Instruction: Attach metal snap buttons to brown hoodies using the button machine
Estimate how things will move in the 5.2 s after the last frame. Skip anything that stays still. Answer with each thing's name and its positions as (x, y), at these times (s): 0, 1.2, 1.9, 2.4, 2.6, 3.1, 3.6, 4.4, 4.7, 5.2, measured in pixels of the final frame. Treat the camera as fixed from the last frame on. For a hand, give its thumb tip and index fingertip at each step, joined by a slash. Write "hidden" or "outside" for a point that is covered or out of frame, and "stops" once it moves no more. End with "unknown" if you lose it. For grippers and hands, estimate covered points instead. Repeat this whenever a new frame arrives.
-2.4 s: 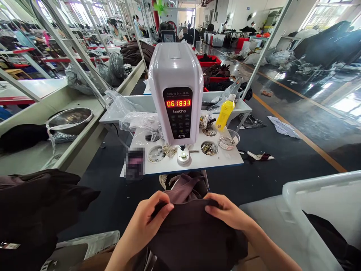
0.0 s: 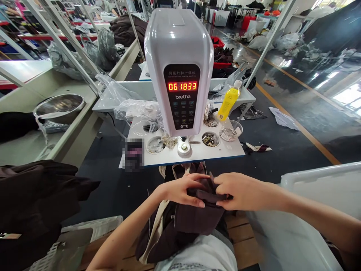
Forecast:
brown hoodie: (186, 218) (195, 212) (195, 212) (192, 211) (193, 209) (196, 211) (195, 207) (196, 204) stops
left hand: (203, 209)/(210, 195) (204, 186)/(204, 177) (201, 185)/(201, 181) (196, 185)/(197, 185) (194, 184)/(195, 180) (196, 188)/(197, 185) (192, 186)/(193, 184) (194, 188)/(196, 189) (187, 194)/(191, 191) (184, 194)/(189, 190)
right hand: (218, 203)/(227, 203) (214, 187)/(221, 193) (214, 185)/(212, 173) (219, 166)/(219, 179) (211, 179)/(207, 174) (210, 186)/(210, 191) (208, 178)/(209, 189) (211, 172)/(209, 174) (221, 149)/(219, 149) (201, 143)/(199, 142)

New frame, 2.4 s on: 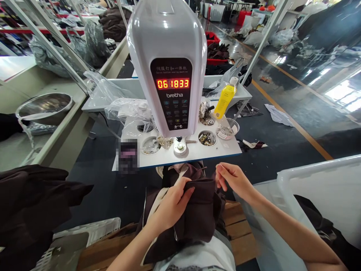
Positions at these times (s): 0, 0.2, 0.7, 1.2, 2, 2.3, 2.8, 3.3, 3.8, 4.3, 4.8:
brown hoodie: (189, 215) (190, 213) (193, 214) (192, 210) (193, 205) (197, 203) (196, 203) stops
small metal snap part: hidden hidden hidden hidden hidden hidden hidden (200, 138) (186, 143) (180, 144) (179, 142)
left hand: (193, 187)/(194, 187) (191, 186)/(191, 182) (193, 190)/(194, 187) (188, 188)/(190, 186) (191, 189)/(193, 190) (185, 195)/(188, 191) (182, 194)/(186, 191) (185, 196)/(186, 192) stops
right hand: (216, 168)/(216, 180) (208, 181)/(203, 175) (207, 188)/(207, 193) (205, 179)/(207, 190) (208, 172)/(207, 174) (218, 149)/(216, 148) (198, 142)/(196, 141) (198, 141)/(195, 142) (187, 143)/(186, 145) (181, 141)/(180, 143) (182, 142)/(181, 141)

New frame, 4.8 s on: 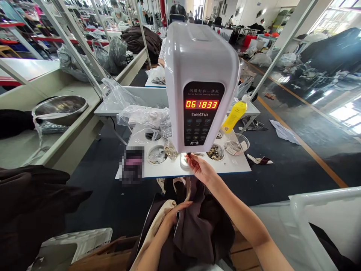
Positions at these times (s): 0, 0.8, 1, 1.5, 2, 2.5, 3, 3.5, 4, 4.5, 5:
brown hoodie: (196, 224) (198, 223) (199, 222) (200, 222) (198, 225) (190, 226) (193, 224) (193, 230) (193, 235) (196, 228) (198, 225)
silver snap button cap: hidden hidden hidden (229, 144) (230, 166) (209, 187) (210, 166) stops
left hand: (187, 213)/(190, 209) (187, 214)/(190, 207) (188, 212)/(190, 207) (188, 215)/(191, 208) (187, 210)/(189, 205) (180, 201)/(178, 202) (186, 198)/(186, 195) (193, 206)/(191, 200) (196, 209)/(195, 200) (199, 203)/(196, 191) (199, 195)/(201, 191)
right hand: (191, 155)/(190, 154) (236, 141)/(233, 141) (233, 147)/(231, 146) (235, 147)/(232, 146) (233, 167)/(233, 160) (212, 191)/(213, 185) (209, 168)/(209, 167) (205, 190)/(201, 188) (205, 208)/(205, 203) (209, 203)/(207, 199) (214, 190)/(212, 199)

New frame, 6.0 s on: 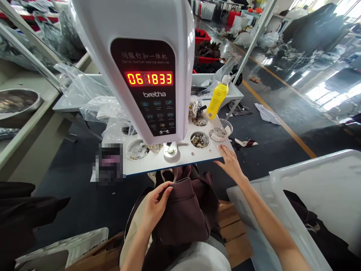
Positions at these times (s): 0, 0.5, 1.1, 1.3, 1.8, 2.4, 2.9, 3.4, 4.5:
brown hoodie: (183, 211) (185, 209) (180, 212) (179, 213) (180, 215) (180, 216) (180, 215) (180, 210) (167, 215)
silver snap button cap: (192, 154) (192, 154) (192, 154) (192, 154) (192, 154) (192, 154) (192, 154) (192, 154) (186, 163)
white marking chalk: (220, 148) (208, 165) (187, 183) (185, 181) (187, 183) (188, 182) (186, 185) (220, 152) (209, 152)
left hand: (171, 188)/(174, 185) (168, 188)/(170, 186) (166, 189)/(168, 187) (166, 189)/(168, 187) (167, 191)/(169, 188) (167, 190)/(169, 188) (167, 190)/(169, 187) (159, 194)/(162, 188) (163, 184)/(163, 175)
right hand: (217, 159)/(218, 147) (213, 167)/(210, 166) (193, 183)/(187, 181) (192, 182)/(186, 181) (193, 183)/(187, 181) (193, 183)/(188, 181) (193, 185)/(187, 184) (220, 151)/(219, 150) (189, 164)/(185, 164)

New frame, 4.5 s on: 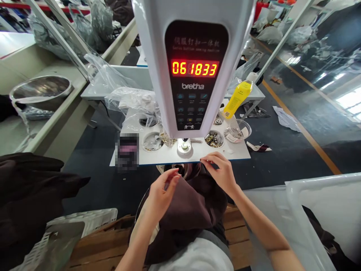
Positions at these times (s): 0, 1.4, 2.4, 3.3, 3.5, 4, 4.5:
silver snap button cap: (201, 160) (191, 187) (191, 189) (195, 187) (195, 188) (192, 172) (185, 146)
left hand: (177, 178)/(177, 170) (193, 194)/(188, 185) (192, 192)/(190, 188) (193, 192)/(194, 184) (193, 192)/(195, 184) (190, 184)/(190, 174) (195, 190)/(199, 190)
right hand: (205, 162)/(201, 161) (204, 188)/(198, 184) (198, 192)/(194, 189) (201, 188)/(196, 186) (201, 189)/(196, 186) (196, 172)/(194, 172) (185, 144)/(185, 146)

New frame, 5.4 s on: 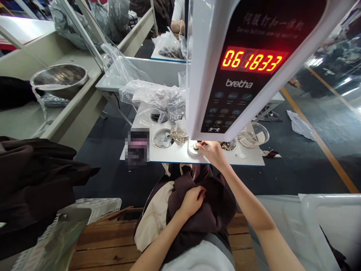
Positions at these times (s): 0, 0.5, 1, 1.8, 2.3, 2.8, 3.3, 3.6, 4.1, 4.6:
brown hoodie: (195, 209) (195, 209) (195, 212) (207, 233) outside (224, 235) (203, 205) (199, 200) (201, 191) (200, 184)
left hand: (204, 193)/(207, 193) (204, 193)/(207, 193) (185, 184)/(186, 179) (183, 202)/(184, 200) (170, 188)/(169, 185) (188, 176)/(186, 177) (190, 159)/(185, 167) (190, 155)/(187, 164) (193, 150)/(186, 159) (190, 143)/(186, 151)
right hand: (198, 145)/(197, 147) (198, 146)/(197, 145) (206, 162)/(203, 162) (199, 195)/(187, 181) (227, 195)/(222, 193) (219, 183)/(220, 185) (206, 164)/(206, 162) (207, 156)/(206, 157) (204, 149)/(204, 154) (204, 142)/(204, 146)

